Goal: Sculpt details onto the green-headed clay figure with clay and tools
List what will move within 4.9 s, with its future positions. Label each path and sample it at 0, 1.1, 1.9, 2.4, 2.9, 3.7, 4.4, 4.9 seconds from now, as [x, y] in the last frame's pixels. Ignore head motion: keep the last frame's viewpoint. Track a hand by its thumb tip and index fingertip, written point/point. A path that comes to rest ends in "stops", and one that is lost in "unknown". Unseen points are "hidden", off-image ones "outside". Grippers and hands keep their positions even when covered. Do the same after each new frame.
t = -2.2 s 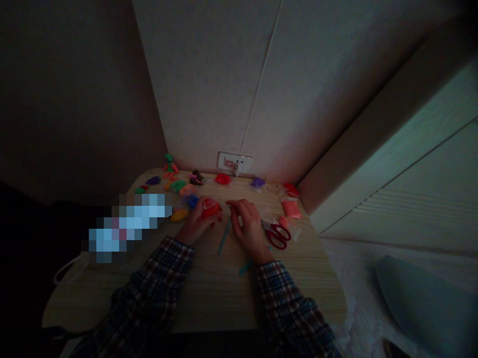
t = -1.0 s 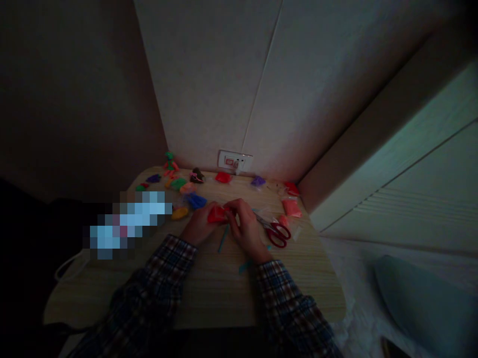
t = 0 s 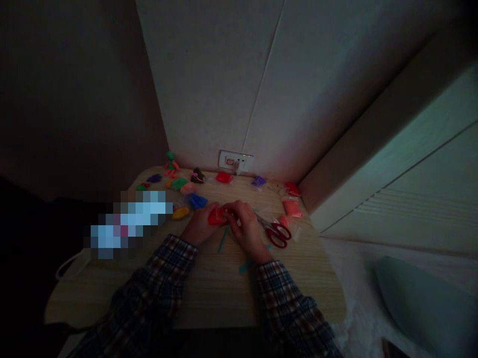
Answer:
small plastic bag of red clay: [217, 216] [214, 214] [213, 214] [213, 215] [213, 215] [216, 219] [217, 224] [220, 227]
left hand: [226, 220]/[221, 216] [226, 219]/[221, 215] [228, 219]/[220, 216] [225, 221]/[222, 219] [225, 221]/[224, 218] [231, 219]/[235, 212] [231, 215]/[228, 223] [232, 218]/[235, 216]

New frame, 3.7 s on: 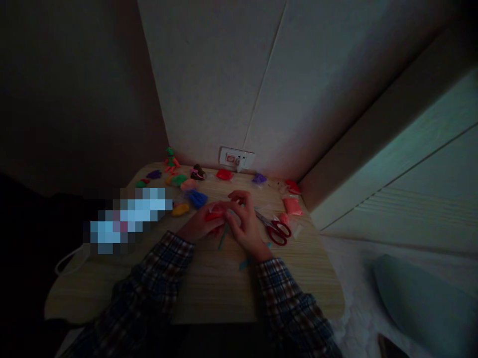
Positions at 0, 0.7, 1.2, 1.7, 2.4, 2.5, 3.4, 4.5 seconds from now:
small plastic bag of red clay: [216, 216] [217, 221] [220, 224] [223, 223] [226, 213] [226, 212] [227, 210] [232, 212]
left hand: [231, 216]/[235, 210] [232, 212]/[228, 220] [232, 214]/[235, 213] unknown
right hand: [226, 213]/[216, 208] [228, 206]/[224, 202] [226, 207]/[227, 211] [229, 204]/[231, 211] [234, 198]/[235, 202] [232, 199]/[233, 201] [222, 208]/[226, 199] [229, 208]/[230, 202]

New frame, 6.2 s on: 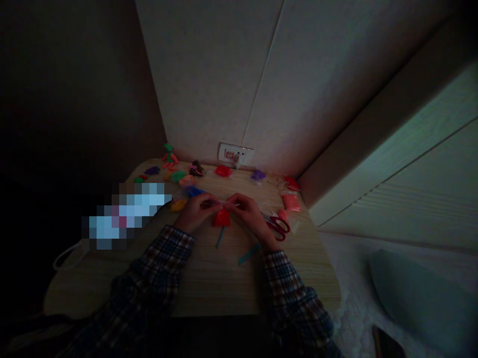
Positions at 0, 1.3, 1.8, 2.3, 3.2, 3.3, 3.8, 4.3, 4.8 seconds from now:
left hand: [224, 207]/[220, 206] [225, 209]/[217, 209] [216, 193]/[213, 195] [213, 195]/[211, 193] [208, 191]/[204, 192] [208, 191]/[204, 192] [211, 193]/[206, 192] [213, 194]/[208, 192] [216, 199]/[216, 195]

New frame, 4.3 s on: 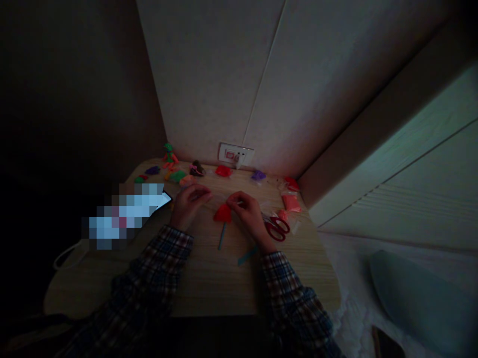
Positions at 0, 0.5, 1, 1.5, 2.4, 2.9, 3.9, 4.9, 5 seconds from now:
small plastic bag of red clay: [223, 212] [223, 212] [226, 213] [228, 211] [226, 199] [223, 200] [221, 193] [226, 196] [226, 196]
left hand: [214, 194]/[209, 192] [216, 199]/[217, 195] [218, 201]/[217, 201] [219, 203]/[220, 202] [224, 203]/[220, 208] [225, 207]/[222, 210] [222, 207]/[223, 203] stops

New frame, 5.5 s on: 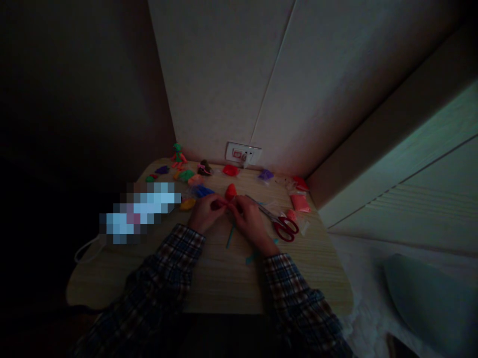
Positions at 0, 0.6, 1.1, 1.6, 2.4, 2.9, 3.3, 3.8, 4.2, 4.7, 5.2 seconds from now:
small plastic bag of red clay: [231, 193] [232, 194] [232, 196] [232, 196] [233, 196] [230, 204] [227, 207] [225, 207] [227, 208] [228, 206] [226, 211]
left hand: [227, 206]/[227, 206] [229, 199]/[229, 198] [227, 200]/[231, 198] [227, 201]/[234, 196] [229, 200]/[232, 196] [226, 198]/[224, 186] [226, 198]/[225, 187] [225, 198]/[224, 188] [227, 200]/[226, 194] [226, 197]/[221, 186] [226, 199]/[221, 190]
right hand: [229, 205]/[231, 212] [231, 202]/[232, 210] [233, 201]/[229, 208] [232, 201]/[229, 209] [235, 198]/[233, 206] [236, 198]/[239, 200] [236, 198]/[236, 201] [233, 200]/[234, 202] [234, 200]/[234, 203] [237, 199]/[237, 202] [234, 201]/[234, 205]

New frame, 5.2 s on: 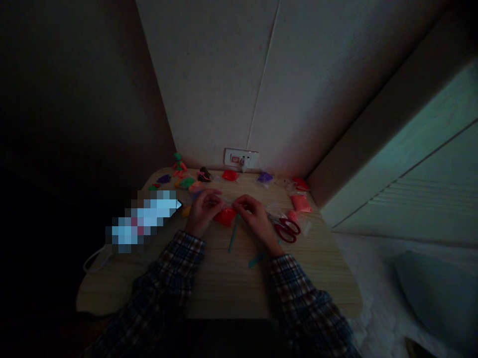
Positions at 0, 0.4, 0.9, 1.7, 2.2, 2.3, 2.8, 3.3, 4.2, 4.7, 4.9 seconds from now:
small plastic bag of red clay: [226, 215] [225, 207] [223, 206] [227, 198] [232, 197] [232, 197] [233, 199] [232, 202] [228, 199] [226, 198] [230, 195]
left hand: [225, 203]/[220, 195] [233, 212]/[229, 194] [231, 210]/[230, 196] [229, 204]/[225, 189] [231, 206]/[227, 199] [230, 205]/[227, 200] [230, 205]/[229, 200] [229, 206]/[229, 202] [228, 210]/[228, 200] [227, 209]/[228, 201] [230, 205]/[224, 198]

